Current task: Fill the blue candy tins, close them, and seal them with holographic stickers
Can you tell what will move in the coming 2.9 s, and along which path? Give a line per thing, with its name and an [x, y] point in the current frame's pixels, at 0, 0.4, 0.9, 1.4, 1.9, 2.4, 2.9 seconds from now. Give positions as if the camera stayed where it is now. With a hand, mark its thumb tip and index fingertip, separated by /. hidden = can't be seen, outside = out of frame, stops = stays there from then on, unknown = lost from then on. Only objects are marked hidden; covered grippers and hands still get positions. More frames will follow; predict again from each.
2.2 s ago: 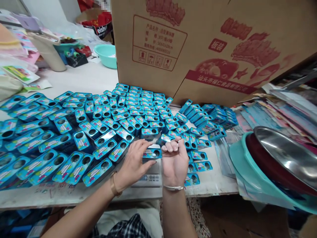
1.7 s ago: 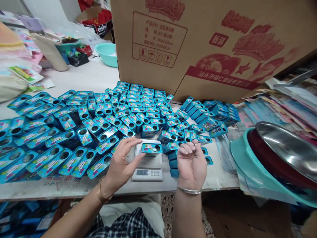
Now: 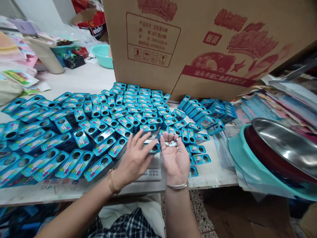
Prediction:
handful of white candies: [171, 143] [178, 147] [172, 146] [174, 146] [181, 148] [174, 145] [169, 143]
left hand: [148, 154]/[157, 140] [121, 171]/[122, 158] [138, 161]/[137, 143] [134, 168]/[134, 150] [142, 147]/[141, 129] [119, 165]/[112, 147] [153, 156]/[153, 137]
right hand: [179, 138]/[178, 138] [187, 140]/[185, 141] [181, 138]/[179, 139] [183, 139]/[181, 140] [190, 141]/[188, 142] [183, 138]/[180, 139] [177, 136]/[173, 138]

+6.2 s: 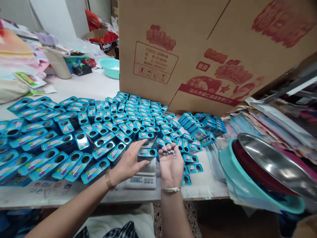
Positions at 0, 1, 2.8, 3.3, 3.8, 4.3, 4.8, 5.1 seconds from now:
blue candy tin: [147, 153] [147, 152] [155, 160] [156, 154] [150, 152] [147, 154] stops
handful of white candies: [169, 153] [171, 150] [153, 161] [154, 158] [178, 159] [182, 161] [177, 153] [175, 151]
left hand: [149, 160]/[149, 141] [148, 160]/[146, 145] [151, 156]/[163, 150] [154, 157]/[166, 147] [149, 157]/[147, 146] [139, 155]/[135, 136] [130, 156]/[127, 138] [140, 157]/[140, 139]
right hand: [176, 145]/[174, 146] [178, 143]/[176, 144] [155, 149]/[153, 148] [155, 148]/[156, 148] [183, 150]/[182, 152] [189, 151]/[187, 153] [183, 142]/[179, 145] [182, 139]/[177, 143]

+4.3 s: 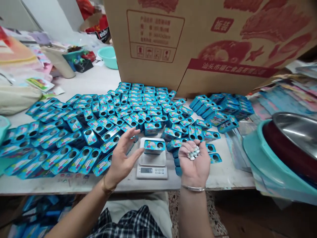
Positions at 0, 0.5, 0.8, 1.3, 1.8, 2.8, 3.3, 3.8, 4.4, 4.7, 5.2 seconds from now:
handful of white candies: [193, 153] [186, 144] [184, 142] [176, 141] [178, 141] [188, 157] [177, 160] [188, 151] [201, 154] [203, 156] [200, 158]
left hand: [143, 149]/[136, 129] [133, 151]/[128, 132] [144, 150]/[141, 132] [158, 153]/[159, 133] [161, 152]/[161, 136] [146, 157]/[147, 148] [158, 154]/[167, 155] [161, 147]/[170, 148] [151, 128]/[166, 133] [148, 127]/[164, 132] [143, 128]/[157, 130]
right hand: [202, 141]/[199, 144] [194, 131]/[189, 136] [192, 127]/[187, 133] [188, 125]/[181, 132] [188, 125]/[183, 132] [194, 139]/[194, 146] [191, 143]/[183, 150] [201, 137]/[192, 144] [209, 142]/[207, 147] [209, 144]/[208, 148] [206, 143]/[205, 150]

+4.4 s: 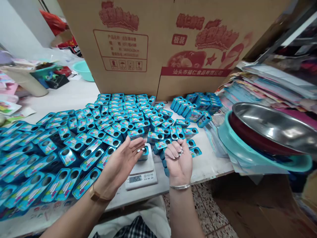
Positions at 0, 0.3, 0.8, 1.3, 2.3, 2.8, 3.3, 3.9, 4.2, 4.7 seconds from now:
blue candy tin: hidden hidden hidden hidden hidden [199, 113] [200, 92] [140, 155] stops
handful of white candies: [179, 151] [181, 154] [177, 156] [161, 153] [238, 176] [240, 177] [243, 179] [196, 176] [177, 161] [161, 143]
left hand: [129, 136]/[144, 138] [126, 136]/[141, 137] [120, 137]/[135, 137] [130, 133]/[155, 133] [188, 106]/[190, 99] [199, 113]/[200, 108] [200, 99]/[200, 87] [139, 162]/[141, 144] [127, 160]/[118, 138] [140, 159]/[138, 138]
right hand: [185, 139]/[182, 144] [185, 141]/[184, 145] [181, 140]/[181, 147] [168, 142]/[167, 143] [240, 166]/[242, 170] unknown

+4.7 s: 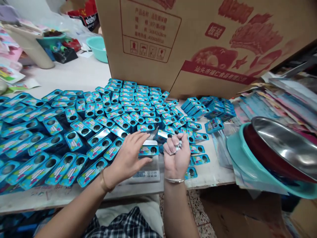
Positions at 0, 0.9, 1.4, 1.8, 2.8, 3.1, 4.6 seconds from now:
blue candy tin: [149, 151] [148, 149] [154, 150] [153, 156] [209, 96] [192, 104] hidden
handful of white candies: [178, 146] [167, 144] [176, 148] [189, 157] [243, 192] [238, 189] hidden
left hand: [152, 158]/[152, 136] [158, 148]/[158, 148] [160, 149]/[161, 148] [153, 144]/[154, 137] [210, 99]/[208, 89] [195, 110]/[193, 106] [239, 104]/[227, 92]
right hand: [187, 132]/[180, 138] [179, 128]/[172, 135] [181, 133]/[180, 140] [197, 141]/[196, 148] [250, 179]/[251, 185] [246, 181]/[243, 183] unknown

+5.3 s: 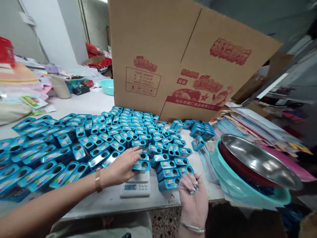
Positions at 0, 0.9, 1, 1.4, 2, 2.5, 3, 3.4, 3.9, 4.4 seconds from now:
blue candy tin: [140, 166] [111, 199] [110, 197] stops
handful of white candies: [194, 188] [166, 162] [164, 160] [160, 162] [152, 164] [148, 163] [147, 163] [148, 163] [172, 166] [168, 160]
left hand: [138, 171]/[143, 160] [102, 199]/[119, 188] [108, 196]/[122, 177] [137, 160]/[140, 152] [138, 156]/[151, 154] [138, 156]/[147, 156] [135, 157]/[146, 157] [136, 156]/[146, 154] [140, 163]/[140, 154] [124, 156]/[124, 141]
right hand: [195, 174]/[199, 179] [168, 152]/[168, 155] [167, 150]/[166, 153] [165, 155]/[165, 155] [156, 155]/[155, 153] [151, 153]/[151, 153] [149, 152]/[149, 153] [151, 153]/[152, 154] [175, 157]/[175, 157] [172, 150]/[170, 152]

